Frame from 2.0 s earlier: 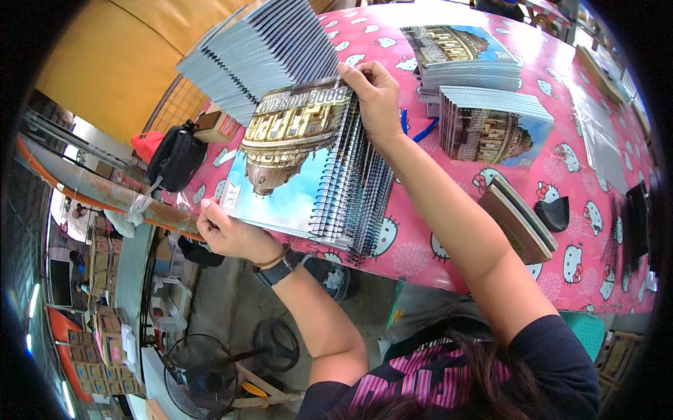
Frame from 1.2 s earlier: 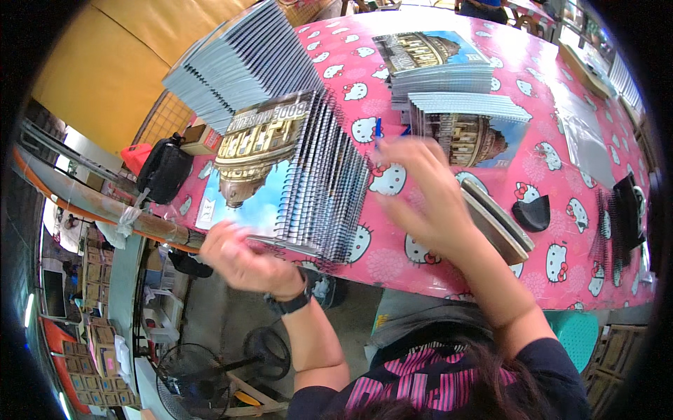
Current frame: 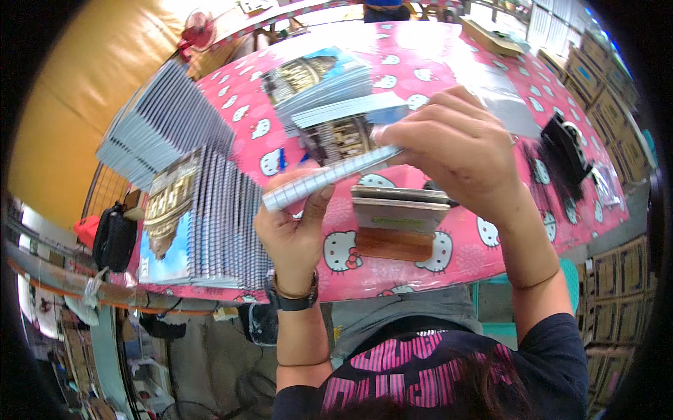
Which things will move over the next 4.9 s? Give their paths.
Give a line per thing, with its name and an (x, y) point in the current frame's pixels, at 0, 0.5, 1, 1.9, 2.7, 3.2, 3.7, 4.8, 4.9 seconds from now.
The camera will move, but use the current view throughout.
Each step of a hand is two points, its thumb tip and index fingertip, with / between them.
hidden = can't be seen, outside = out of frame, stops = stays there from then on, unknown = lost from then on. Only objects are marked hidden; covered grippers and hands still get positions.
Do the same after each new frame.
notebook with museum cover: (334, 176) (419, 184) (416, 188) (362, 225) (369, 215) (358, 214) (358, 220) (362, 212) (362, 212)
black spiral binding coil: hidden hidden hidden hidden (515, 177) (464, 222) (457, 228) (472, 230) (473, 228)
left hand: (333, 193)/(292, 163) (370, 187)/(360, 163) (369, 188)/(358, 167) (301, 209)/(292, 187) (450, 237)/(426, 193) (427, 230)/(423, 214) (416, 235)/(420, 228) (442, 230)/(436, 215) (444, 229)/(437, 216)
right hand: (407, 153)/(396, 128) (463, 213)/(462, 201) (465, 211)/(462, 200) (443, 230)/(443, 214) (518, 173)/(508, 162) (459, 227)/(453, 213) (451, 237)/(448, 229) (460, 198)/(459, 172) (459, 192)/(467, 163)

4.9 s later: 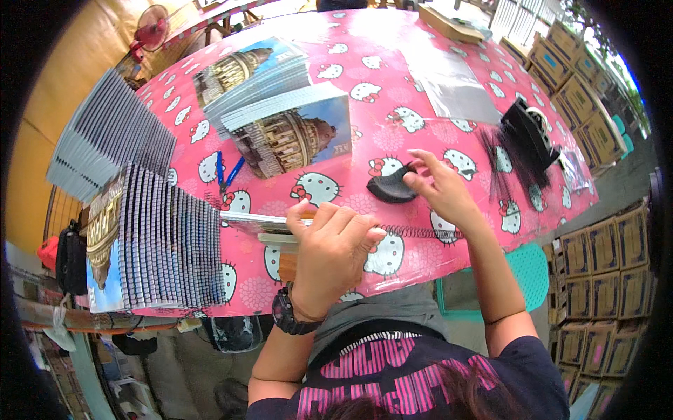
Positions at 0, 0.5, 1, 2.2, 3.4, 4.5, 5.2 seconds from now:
notebook with museum cover: (286, 225) (285, 220) (288, 225) (300, 228) (324, 222) (346, 211) (351, 211)
black curved rubber pad: (392, 186) (398, 186) (412, 193) (382, 211) (337, 191) (315, 182) (320, 180)
black spiral binding coil: (417, 232) (409, 223) (412, 242) (415, 233) (358, 216) (338, 210) (341, 206)
left hand: (383, 235)/(374, 221) (368, 225)/(358, 201) (359, 229)/(355, 210) (356, 232)/(327, 213) (298, 221)/(243, 197) (266, 210)/(257, 191) (274, 209)/(266, 194)
right hand: (402, 188)/(411, 155) (398, 202)/(393, 176) (471, 183)/(397, 194) (395, 203)/(369, 206) (346, 188)/(344, 185) (311, 178)/(302, 178) (330, 190)/(325, 166)

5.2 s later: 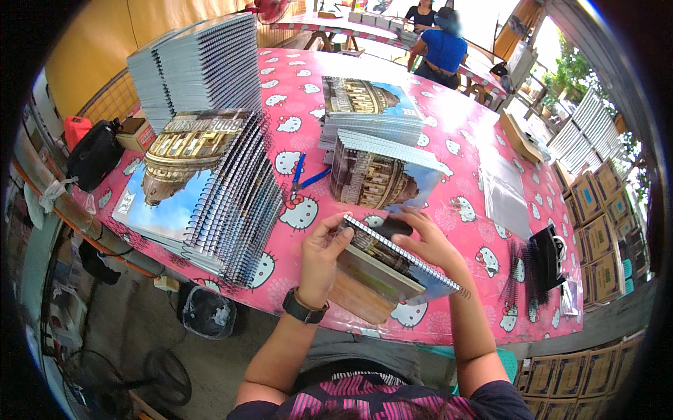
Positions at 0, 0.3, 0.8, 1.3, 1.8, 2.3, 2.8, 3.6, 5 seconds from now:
notebook with museum cover: (400, 262) (400, 269) (398, 276) (209, 111) (172, 161) stops
notebook with museum cover: (382, 180) (382, 180) (382, 180) (382, 180) (377, 179) (382, 191) (403, 243) (335, 255) (375, 254)
black spiral binding coil: (408, 255) (441, 259) (420, 269) hidden hidden hidden hidden hidden hidden
left hand: (352, 232)/(350, 215) (415, 260)/(414, 243) (424, 277)/(419, 257) (117, 143)/(75, 122) (108, 200)/(105, 182) (336, 243)/(283, 200) (363, 230)/(356, 199) (298, 234)/(300, 216) (423, 288)/(428, 268)
right hand: (398, 238)/(399, 217) (432, 266)/(439, 232) (437, 277)/(442, 251) (496, 220)/(523, 174) (399, 169)/(403, 150) (426, 207)/(436, 190) (423, 283)/(426, 275) (458, 280)/(470, 262) (446, 291)/(446, 275)

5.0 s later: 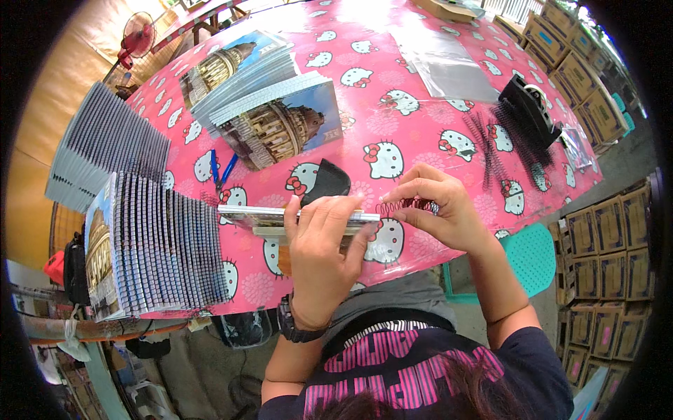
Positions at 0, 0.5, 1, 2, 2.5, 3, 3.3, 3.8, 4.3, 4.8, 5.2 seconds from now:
notebook with museum cover: (289, 220) (284, 224) (272, 223) (281, 226) (301, 222) (296, 225) (310, 222) (328, 216) stops
black curved rubber pad: (328, 182) (328, 182) (325, 183) (374, 197) (360, 185) (341, 182) (344, 176) (330, 136) (329, 147) (379, 182) (333, 191)
black spiral binding coil: (408, 207) (398, 220) (400, 224) (405, 232) (412, 218) (388, 213) (377, 214) (387, 209) (385, 210) (382, 215) (369, 214)
left hand: (368, 226)/(360, 202) (370, 229)/(366, 212) (377, 235)/(373, 216) (344, 228)/(313, 182) (333, 224)/(284, 178) (304, 220)/(231, 196) (267, 220)/(225, 197) (270, 215)/(244, 192) (269, 215)/(242, 195) (301, 218)/(239, 190) (284, 213)/(248, 189)
right hand: (399, 216)/(388, 199) (398, 229)/(378, 204) (337, 203)/(321, 172) (401, 203)/(380, 191) (384, 191)/(366, 187) (368, 185)/(340, 179) (356, 178)/(334, 179) (347, 167)/(351, 160) (353, 139)/(350, 112) (386, 206)/(368, 177) (353, 182)/(343, 191)

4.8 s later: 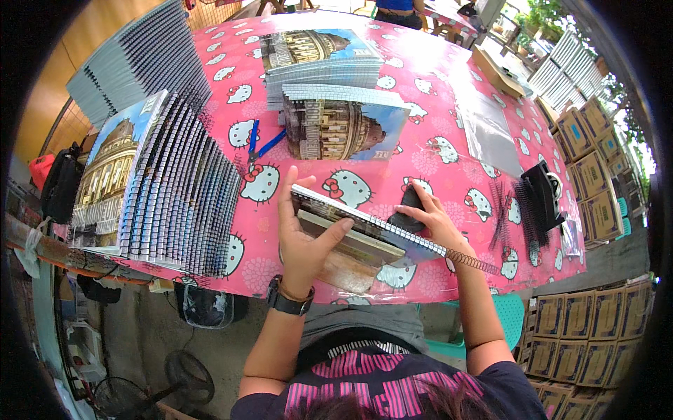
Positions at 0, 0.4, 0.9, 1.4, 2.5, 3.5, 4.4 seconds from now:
notebook with museum cover: (368, 229) (368, 230) (373, 228) (373, 227) (406, 241) (220, 124) (125, 173)
black curved rubber pad: (409, 213) (389, 207) (383, 183) (361, 182) (422, 204) stops
black spiral binding coil: (423, 243) (408, 238) (399, 231) (382, 225) (426, 232) (457, 127) (166, 188)
left hand: (346, 220)/(295, 169) (332, 209)/(301, 172) (331, 208)/(308, 172) (307, 199)/(304, 175) (396, 231)/(399, 216) (202, 252)/(173, 210) (65, 227)/(79, 214)
right hand: (405, 236)/(400, 205) (410, 205)/(387, 210) (397, 205)/(379, 192) (374, 190)/(357, 184) (431, 250)/(436, 215) unknown

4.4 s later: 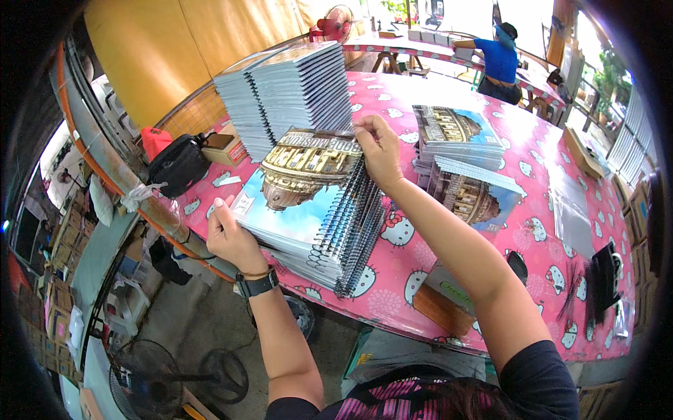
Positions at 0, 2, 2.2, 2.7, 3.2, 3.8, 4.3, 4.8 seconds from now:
notebook with museum cover: (473, 199) (460, 276) (432, 268) (449, 275) (489, 273) (474, 271) stops
black spiral binding coil: hidden hidden hidden (578, 296) (570, 277) (530, 301) (539, 291) (528, 303)
left hand: (217, 201)/(231, 197) (437, 250)/(437, 233) (407, 251)/(406, 231) (425, 234)/(423, 225) (481, 270)/(462, 224) (503, 303)/(507, 286) (504, 298)/(507, 290) (497, 303)/(504, 296)
right hand: (360, 129)/(357, 124) (495, 319)/(496, 306) (562, 288)/(572, 284) (580, 291)/(585, 287) (562, 294)/(561, 277) (522, 306)/(524, 290) (519, 302)/(522, 298) (522, 306)/(525, 300)

